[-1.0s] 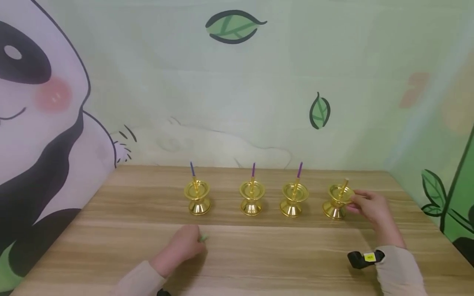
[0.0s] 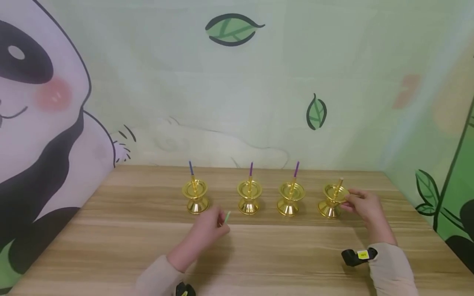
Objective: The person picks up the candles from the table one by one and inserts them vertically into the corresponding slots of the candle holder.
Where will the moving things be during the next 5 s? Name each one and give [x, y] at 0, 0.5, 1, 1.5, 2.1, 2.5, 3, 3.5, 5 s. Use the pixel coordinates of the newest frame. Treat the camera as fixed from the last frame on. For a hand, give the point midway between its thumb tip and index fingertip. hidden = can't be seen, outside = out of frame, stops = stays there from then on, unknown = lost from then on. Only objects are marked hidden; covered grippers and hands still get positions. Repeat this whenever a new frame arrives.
thin green candle: [227, 218] [258, 216] [279, 215] [287, 209] [307, 199] [320, 189] [326, 182] [333, 176] [344, 169]
left hand: [223, 219] [251, 216] [271, 213] [281, 209] [300, 199] [309, 190] [315, 182] [324, 176] [334, 171]

